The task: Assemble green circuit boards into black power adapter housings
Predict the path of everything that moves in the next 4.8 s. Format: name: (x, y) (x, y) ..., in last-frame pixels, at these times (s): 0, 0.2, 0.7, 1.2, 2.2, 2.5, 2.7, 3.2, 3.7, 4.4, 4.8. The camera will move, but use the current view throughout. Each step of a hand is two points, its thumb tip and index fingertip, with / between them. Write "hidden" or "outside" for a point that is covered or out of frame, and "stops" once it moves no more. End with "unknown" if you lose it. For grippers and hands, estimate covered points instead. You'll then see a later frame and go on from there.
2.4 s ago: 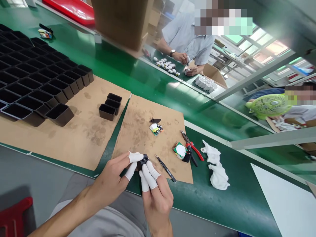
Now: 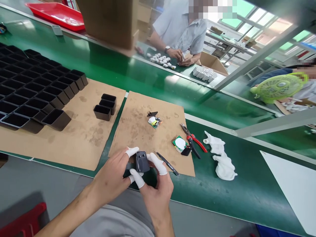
black power adapter with plug cap: (142, 163) (141, 163) (142, 163) (138, 160) (137, 161) (136, 160) (136, 160) (135, 162) (148, 162) (161, 158) (156, 150)
left hand: (131, 170)/(139, 152) (132, 169)/(139, 154) (137, 170)/(138, 153) (129, 165)/(133, 153) (134, 164)/(133, 152) (135, 164)/(133, 153) (135, 164)/(133, 153) (136, 164)/(133, 154) (137, 172)/(130, 151) (128, 169)/(125, 153) (127, 167)/(124, 153)
right hand: (137, 169)/(150, 154) (137, 170)/(145, 157) (153, 167)/(156, 155) (136, 172)/(145, 163) (141, 170)/(151, 160) (141, 169)/(157, 158) (141, 170)/(149, 160) (141, 169)/(147, 160) (155, 164)/(154, 160) (167, 164)/(160, 154) (167, 156)/(160, 148)

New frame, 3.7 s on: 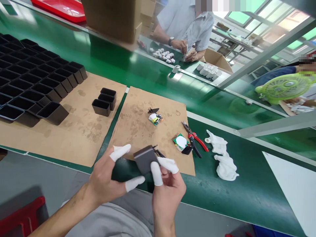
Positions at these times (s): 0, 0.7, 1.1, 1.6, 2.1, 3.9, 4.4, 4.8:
black power adapter with plug cap: (146, 160) (161, 157) (155, 148) (141, 146) (140, 149) (142, 146) (146, 146) (144, 144)
left hand: (134, 170)/(127, 148) (126, 166)/(122, 150) (124, 165)/(121, 150) (116, 158)/(115, 147) (115, 157)/(116, 149) unknown
right hand: (153, 163)/(153, 159) (166, 162)/(159, 152) (167, 154)/(159, 146) (142, 154)/(141, 149) (140, 150)/(146, 138) (141, 151)/(139, 141) (146, 153)/(143, 142) unknown

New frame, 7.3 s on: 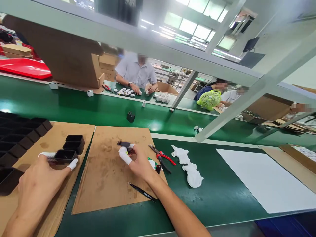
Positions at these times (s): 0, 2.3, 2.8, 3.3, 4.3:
black adapter housing: (65, 157) (108, 165) (118, 170) (116, 169) (113, 168)
green circuit board with wired plug cap: (126, 148) hidden (135, 155) (123, 158) (119, 162)
left hand: (72, 159)/(53, 165) (119, 166)/(108, 159) (123, 184)/(119, 158) (126, 182)/(123, 157) (123, 178)/(123, 154)

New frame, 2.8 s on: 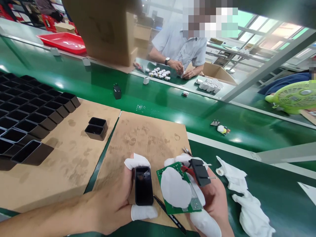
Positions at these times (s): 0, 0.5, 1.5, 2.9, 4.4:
green circuit board with wired plug cap: (180, 188) (162, 195) (152, 195) (147, 192) (149, 188)
left hand: (147, 209)/(145, 165) (154, 215)/(154, 174) (150, 207)/(155, 173) (147, 203)/(155, 174) (150, 197)/(153, 176)
right hand: (192, 215)/(181, 159) outside/(163, 171) outside/(154, 175) (136, 216)/(141, 174) (142, 210)/(150, 172)

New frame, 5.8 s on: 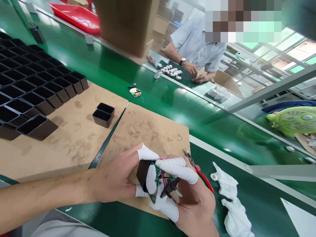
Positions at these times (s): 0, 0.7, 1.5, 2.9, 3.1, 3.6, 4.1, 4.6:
green circuit board with wired plug cap: (156, 181) (158, 182) (155, 180) (154, 177) (155, 182) (168, 190) (158, 186) (155, 183)
right hand: (146, 199)/(160, 165) (147, 202)/(163, 166) (147, 194)/(159, 165) (142, 191)/(153, 162) (146, 196)/(160, 169) (163, 223)/(176, 173) (149, 209)/(166, 170) (147, 202)/(162, 167)

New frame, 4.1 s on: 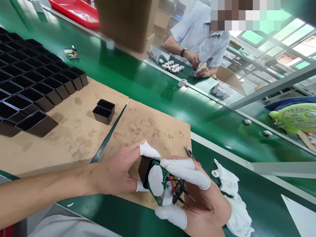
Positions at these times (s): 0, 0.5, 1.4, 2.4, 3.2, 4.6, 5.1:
black adapter housing: (146, 172) (145, 172) (145, 172) (148, 171) (146, 165) (111, 206) (105, 195)
green circuit board with wired plug cap: (160, 182) (157, 180) (156, 177) (153, 173) (150, 165) hidden hidden
left hand: (155, 184)/(160, 164) (155, 186)/(160, 166) (151, 182)/(157, 167) (153, 183)/(156, 163) (149, 173)/(153, 158) outside/(95, 196) (102, 223)/(103, 176)
right hand: (151, 206)/(169, 167) (149, 198)/(165, 163) (148, 190)/(159, 161) (156, 176)/(156, 158) (148, 171)/(149, 151) (115, 207)/(105, 192) (116, 210)/(122, 198)

